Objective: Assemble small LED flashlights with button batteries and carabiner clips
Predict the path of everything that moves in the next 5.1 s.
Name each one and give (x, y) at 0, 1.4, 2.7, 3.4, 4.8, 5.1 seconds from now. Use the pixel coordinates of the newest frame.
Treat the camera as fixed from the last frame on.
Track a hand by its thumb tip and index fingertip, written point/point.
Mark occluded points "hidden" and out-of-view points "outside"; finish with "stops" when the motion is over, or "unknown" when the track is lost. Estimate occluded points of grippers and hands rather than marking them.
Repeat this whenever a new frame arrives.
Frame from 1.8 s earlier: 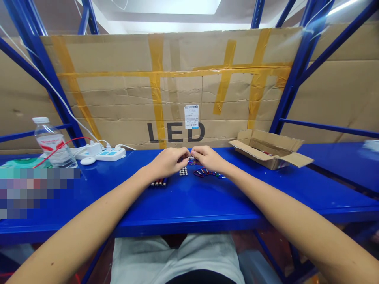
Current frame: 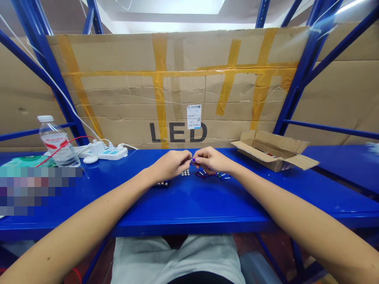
purple-blue mini LED flashlight: (194, 161) (198, 164) (193, 158) (204, 167) (199, 165) (201, 165)
left hand: (189, 162)/(191, 163) (192, 166)/(193, 166) (189, 161)/(190, 162) (199, 169)/(198, 168) (195, 165)/(193, 167) (195, 165)/(194, 166)
right hand: (193, 161)/(196, 165) (197, 166)/(198, 169) (192, 160)/(195, 166) (202, 168)/(201, 171) (196, 166)/(202, 166) (196, 166)/(200, 168)

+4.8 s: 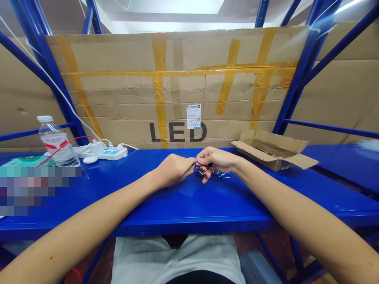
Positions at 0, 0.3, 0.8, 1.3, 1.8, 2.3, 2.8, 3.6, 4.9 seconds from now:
purple-blue mini LED flashlight: (199, 165) (201, 165) (200, 163) (199, 162) (198, 161) (194, 163) (195, 173) (196, 188) (196, 188)
left hand: (194, 164)/(193, 166) (195, 165)/(193, 166) (194, 165)/(192, 164) (190, 157)/(189, 157) (168, 157)/(168, 158) (168, 161)/(169, 163) (169, 162)/(169, 163) (180, 159)/(180, 160) (178, 156)/(181, 156)
right hand: (196, 165)/(201, 166) (196, 165)/(200, 167) (197, 163)/(201, 167) (196, 161)/(197, 163) (195, 155)/(196, 157) (188, 168)/(188, 169) (188, 184)/(188, 183) (197, 156)/(198, 158) (251, 156)/(256, 157)

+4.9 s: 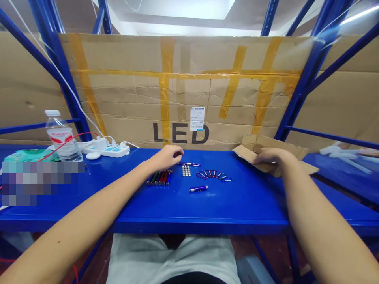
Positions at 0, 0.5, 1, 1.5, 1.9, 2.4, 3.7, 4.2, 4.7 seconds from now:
small open cardboard box of flashlight parts: (274, 156) (255, 143) (212, 148) (205, 147) (203, 147) (198, 148) (201, 146) (225, 142) (260, 156)
left hand: (181, 156)/(184, 157) (185, 155)/(186, 154) (194, 143)/(196, 144) (191, 142)/(193, 145) (198, 150)/(201, 153) (196, 155)/(196, 159) (202, 151)/(203, 154) (204, 135)/(207, 134) (186, 146)/(187, 145)
right hand: (253, 161)/(258, 161) (240, 152)/(240, 148) (210, 169)/(204, 166) (201, 170)/(199, 172) (200, 171)/(199, 172) (198, 171)/(198, 173) (203, 169)/(198, 170) (222, 157)/(218, 155) (247, 163)/(248, 160)

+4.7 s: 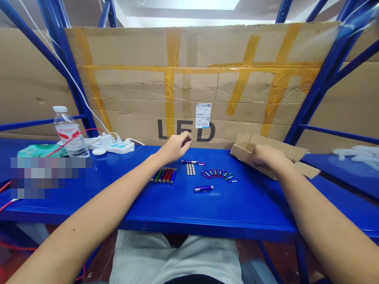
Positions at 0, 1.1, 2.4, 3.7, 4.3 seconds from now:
purple-blue mini LED flashlight: (204, 189) (204, 189) (207, 172) (211, 156) (213, 158)
left hand: (190, 143)/(191, 143) (205, 156)/(201, 156) (201, 142)/(199, 141) (205, 157)/(205, 158) (206, 158)/(205, 160)
right hand: (255, 163)/(256, 160) (207, 159)/(209, 160) (200, 167)/(202, 172) (209, 157)/(207, 159) (207, 160)/(213, 157)

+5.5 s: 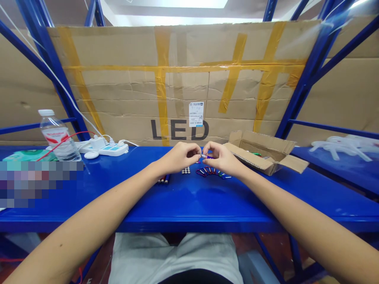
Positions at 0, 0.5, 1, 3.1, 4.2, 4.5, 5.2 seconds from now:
purple-blue mini LED flashlight: (205, 156) (202, 155) (208, 161) (196, 180) stops
small open cardboard box of flashlight parts: (262, 153) (262, 153) (262, 153) (263, 153) (211, 144) (206, 144) (207, 142)
left hand: (199, 157)/(200, 158) (199, 156)/(201, 158) (204, 160)/(206, 162) (184, 150)/(186, 150) (195, 140)/(198, 142) (188, 141)/(193, 144) (195, 146)/(197, 146)
right hand: (201, 161)/(206, 154) (201, 156)/(204, 159) (205, 159)/(207, 163) (239, 162)/(245, 160) (205, 162)/(202, 163) (201, 164)/(198, 165) (203, 164)/(199, 164)

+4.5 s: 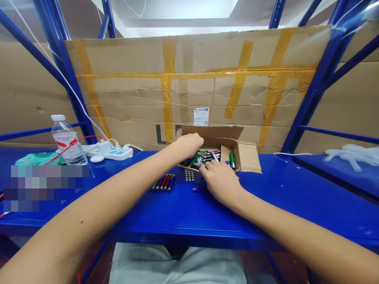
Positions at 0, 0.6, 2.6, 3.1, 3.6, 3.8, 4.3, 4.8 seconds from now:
small open cardboard box of flashlight parts: (212, 151) (213, 149) (222, 150) (224, 149) (228, 147) (230, 148) (256, 156) (257, 159)
left hand: (192, 148)/(197, 151) (200, 152)/(201, 153) unknown
right hand: (206, 172)/(203, 173) (208, 172)/(203, 172) (219, 167)/(215, 164) (220, 167)/(215, 163) (221, 166)/(217, 163) (224, 166)/(220, 164) (246, 165)/(246, 162) (238, 163)/(246, 160)

